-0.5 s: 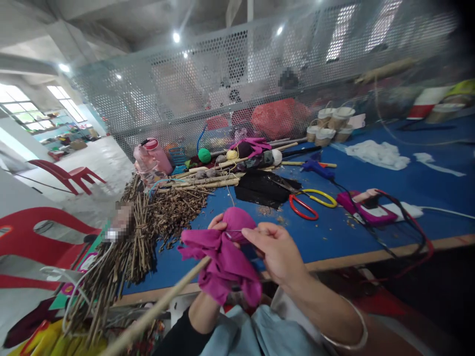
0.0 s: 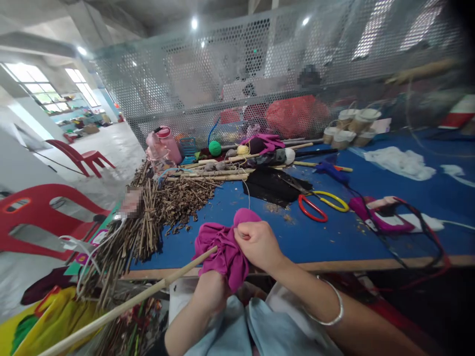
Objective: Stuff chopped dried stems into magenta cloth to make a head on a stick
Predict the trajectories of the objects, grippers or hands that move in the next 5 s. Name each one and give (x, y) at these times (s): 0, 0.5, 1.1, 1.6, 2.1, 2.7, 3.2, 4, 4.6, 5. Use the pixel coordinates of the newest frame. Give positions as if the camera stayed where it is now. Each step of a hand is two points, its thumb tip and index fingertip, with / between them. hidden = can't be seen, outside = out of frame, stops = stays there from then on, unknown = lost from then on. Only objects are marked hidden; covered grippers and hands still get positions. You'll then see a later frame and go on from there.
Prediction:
magenta cloth head on a stick: (230, 247) (241, 258) (244, 242) (241, 242) (238, 242) (243, 241) (241, 234) (237, 238) (234, 232) (235, 232)
blue hot glue gun: (330, 172) (330, 172) (330, 172) (330, 172) (330, 172) (330, 172) (328, 163) (321, 171) (271, 233) (275, 234)
thin white string: (248, 196) (253, 202) (250, 205) (260, 218) (248, 204) (257, 224) (265, 216) (261, 223) (256, 220) (258, 220)
left hand: (231, 250)/(250, 256) (227, 297)/(237, 251) (243, 234)/(251, 230) (247, 234)/(251, 233) (236, 215)/(234, 226) (245, 220)/(240, 234) (249, 250)/(255, 256) (248, 250)/(252, 255) (248, 253)/(249, 259) (249, 253)/(249, 259)
right hand: (239, 232)/(251, 243) (240, 250)/(254, 258) (252, 234)/(271, 241) (253, 254)/(257, 262) (243, 240)/(235, 225) (279, 207)/(265, 215) (322, 170)/(337, 161) (313, 178)/(302, 183) (280, 241)/(267, 232) (284, 242)/(272, 231)

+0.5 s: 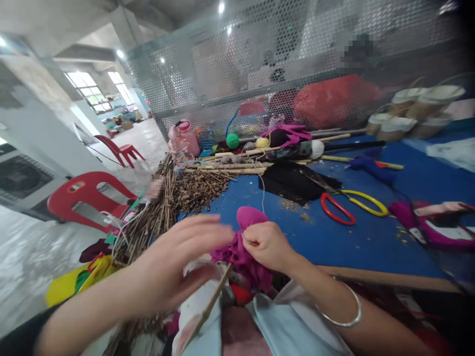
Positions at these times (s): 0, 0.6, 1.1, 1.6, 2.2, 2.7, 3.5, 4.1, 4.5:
magenta cloth head on a stick: (243, 247) (249, 233) (245, 233) (241, 232) (245, 231) (246, 226) (242, 229) (240, 223) (241, 223)
blue hot glue gun: (369, 166) (369, 166) (369, 166) (369, 166) (369, 166) (365, 157) (346, 165) (278, 228) (282, 228)
thin white string: (263, 196) (260, 199) (269, 212) (258, 197) (265, 218) (276, 211) (270, 217) (266, 214) (268, 214)
left hand: (222, 276)/(235, 237) (251, 227)/(259, 224) (254, 227)/(259, 226) (244, 207)/(241, 218) (252, 212)/(247, 225) (255, 243)/(261, 249) (253, 242)/(257, 247) (253, 245)/(254, 250) (254, 245)/(254, 251)
right hand: (246, 241)/(259, 250) (260, 227)/(279, 236) (257, 245)/(261, 254) (249, 232)/(242, 217) (290, 202)/(275, 210) (356, 167)/(379, 155) (335, 173)/(322, 178) (288, 237)/(276, 227) (292, 239)/(281, 227)

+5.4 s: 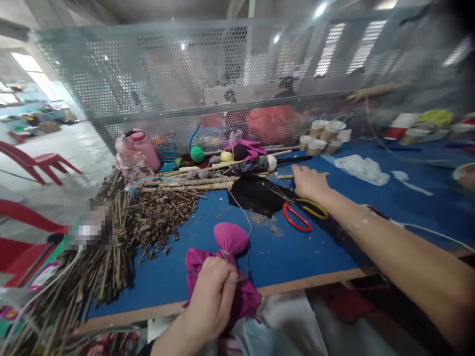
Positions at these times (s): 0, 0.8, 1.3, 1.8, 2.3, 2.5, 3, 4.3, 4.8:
magenta cloth head on a stick: (225, 263) (228, 286) (228, 286) (228, 286) (228, 286) (228, 286) (228, 286) (232, 270) (230, 263)
blue hot glue gun: (295, 181) (307, 185) stops
thin white string: (249, 242) (244, 221) (242, 220) (240, 217) (235, 253) (229, 248) (226, 248) stops
left hand: (231, 273)/(231, 289) (239, 228)/(251, 230) (241, 220)/(242, 234) (236, 244)/(246, 228) (200, 212)/(202, 226) (210, 221)/(210, 234) (209, 220)/(209, 231) (219, 247)/(216, 257) (224, 238)/(209, 250)
right hand: (296, 189)/(289, 173) (244, 212)/(236, 205) (234, 262)/(229, 260) (233, 245)/(226, 234) (267, 215)/(269, 240) (257, 221)/(263, 246) (248, 224)/(256, 248) (236, 234)/(235, 225) unknown

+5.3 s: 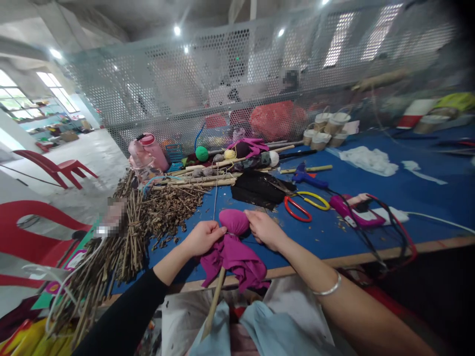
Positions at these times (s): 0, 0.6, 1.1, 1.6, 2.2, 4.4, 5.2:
magenta cloth head on a stick: (231, 247) hidden hidden hidden (203, 309) hidden (214, 249)
thin white string: (229, 233) (254, 218) (231, 153) hidden (255, 276) (239, 223) (225, 228)
left hand: (226, 228)/(214, 238) (211, 234)/(218, 241) (188, 189)/(192, 202) (163, 62)/(189, 97) (199, 276)/(211, 282) unknown

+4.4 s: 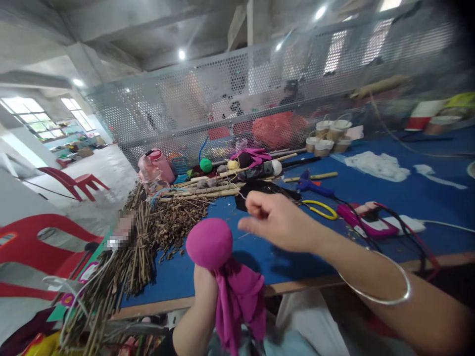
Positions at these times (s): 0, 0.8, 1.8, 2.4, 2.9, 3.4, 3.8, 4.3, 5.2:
magenta cloth head on a stick: hidden (225, 247) (235, 253) (238, 253) (238, 255) (236, 254) (239, 254) (240, 257) (240, 258)
thin white string: (239, 235) (227, 240) (238, 242) (225, 229) (228, 233) (226, 230) (238, 235) (234, 225) (240, 241)
right hand: (241, 225)/(258, 216) (226, 239)/(244, 235) (240, 240)/(254, 254) (243, 243)/(250, 253) (243, 243)/(251, 253) (240, 242)/(245, 254) (245, 247)/(250, 258) (246, 251)/(254, 263) (245, 251)/(254, 265)

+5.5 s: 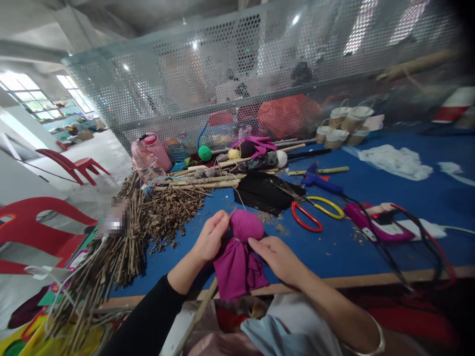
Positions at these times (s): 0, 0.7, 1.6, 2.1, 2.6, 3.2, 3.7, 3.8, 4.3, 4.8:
magenta cloth head on a stick: (237, 254) (232, 255) (236, 257) (237, 263) (243, 265) (239, 261) (238, 259) (238, 258) (234, 256) (230, 253)
thin white string: (236, 238) (239, 239) (239, 231) (243, 222) (231, 216) (229, 209) (230, 209) (231, 211) (232, 231) (236, 237)
left hand: (231, 217)/(224, 226) (239, 236)/(225, 227) (240, 232)/(244, 234) (243, 223)/(246, 236) (244, 231)/(256, 242) (234, 221)/(245, 230) (234, 227)/(244, 224) (235, 231)/(245, 222) (224, 219)/(234, 220) (210, 210)/(216, 216)
right hand: (246, 239)/(260, 265) (252, 241)/(252, 246) (240, 233)/(243, 236) (252, 222)/(238, 216) (218, 203)/(211, 196) (240, 235)/(241, 234) (238, 231)/(234, 225) (237, 230)/(231, 228) (233, 236)/(240, 236) (253, 249)/(262, 266)

